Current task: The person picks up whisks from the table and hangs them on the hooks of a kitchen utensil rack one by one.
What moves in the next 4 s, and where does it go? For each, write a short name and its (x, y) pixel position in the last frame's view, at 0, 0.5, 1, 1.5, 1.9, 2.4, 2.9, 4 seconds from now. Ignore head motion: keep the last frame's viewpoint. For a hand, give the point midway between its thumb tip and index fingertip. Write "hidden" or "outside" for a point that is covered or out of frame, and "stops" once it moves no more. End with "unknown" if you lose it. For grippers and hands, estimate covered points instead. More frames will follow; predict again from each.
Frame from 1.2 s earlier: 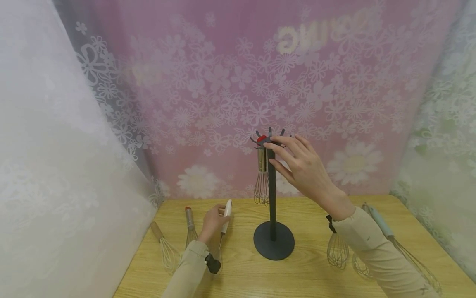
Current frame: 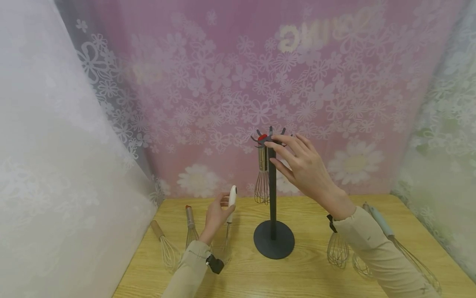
white-handled whisk: (230, 218) (233, 215) (236, 212) (239, 207) (239, 206) (240, 201) (241, 195) (245, 187)
left hand: (238, 199) (241, 196) (243, 193) (245, 188) (246, 187) (246, 183) (248, 177) (252, 167)

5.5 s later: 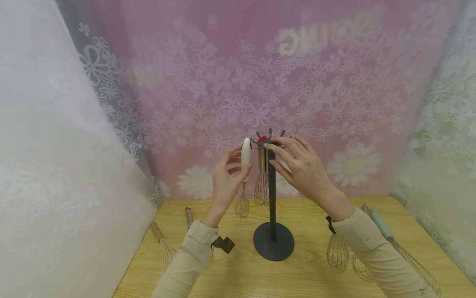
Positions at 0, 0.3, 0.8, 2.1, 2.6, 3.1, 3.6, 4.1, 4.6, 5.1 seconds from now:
left hand: (253, 155) (251, 152) (254, 152) (259, 156) (259, 155) (249, 152) (241, 156) (232, 164) (224, 174) (218, 182)

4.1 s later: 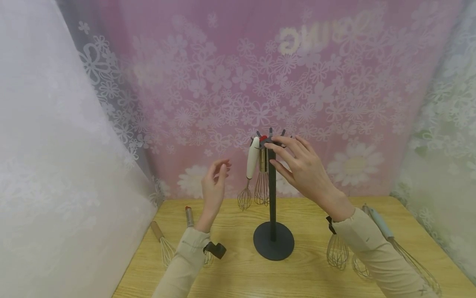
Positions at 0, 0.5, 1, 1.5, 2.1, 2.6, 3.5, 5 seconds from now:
small steel whisk with hanging loop: (207, 252) (207, 252) (207, 252) (207, 252) (207, 252) (207, 252) (207, 252) (208, 233)
left hand: (232, 163) (224, 173) (218, 182) (216, 187) (213, 193) (212, 198) (211, 206) (214, 219)

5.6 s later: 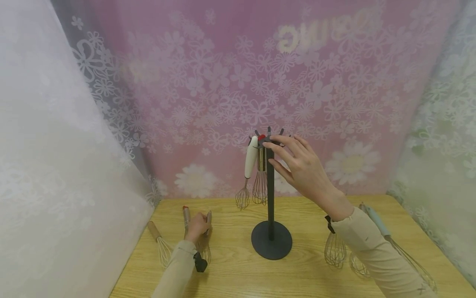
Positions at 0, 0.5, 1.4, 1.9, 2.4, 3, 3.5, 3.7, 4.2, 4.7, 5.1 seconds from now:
small steel whisk with hanging loop: (207, 234) (208, 232) (211, 221) (212, 213) (214, 209) (218, 207) (220, 206) (221, 205) (224, 204) (225, 201) (227, 199)
left hand: (213, 222) (213, 218) (217, 204) (218, 199) (219, 195) (223, 191) (225, 189) (227, 188) (229, 186) (230, 185) (233, 182)

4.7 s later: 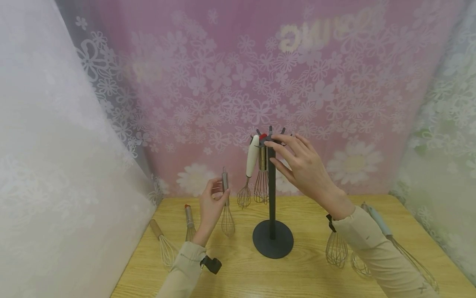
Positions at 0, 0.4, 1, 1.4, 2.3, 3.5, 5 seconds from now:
small steel whisk with hanging loop: (227, 200) (229, 198) (230, 198) (231, 196) (236, 194) (245, 191) (250, 183)
left hand: (232, 184) (234, 181) (236, 181) (236, 179) (242, 178) (251, 174) (257, 165)

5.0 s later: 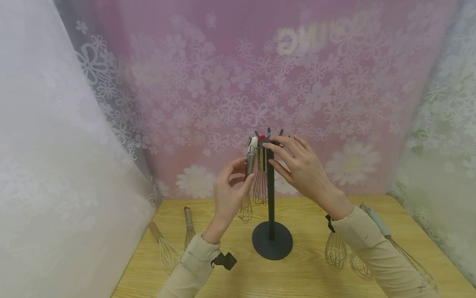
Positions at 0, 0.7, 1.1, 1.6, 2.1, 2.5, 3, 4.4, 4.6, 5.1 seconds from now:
small steel whisk with hanging loop: (248, 184) (252, 183) (254, 182) (257, 180) (260, 180) (260, 179) stops
right hand: (273, 155) (273, 155) (273, 155) (273, 154) (273, 154) (272, 154) (271, 151) (278, 144) stops

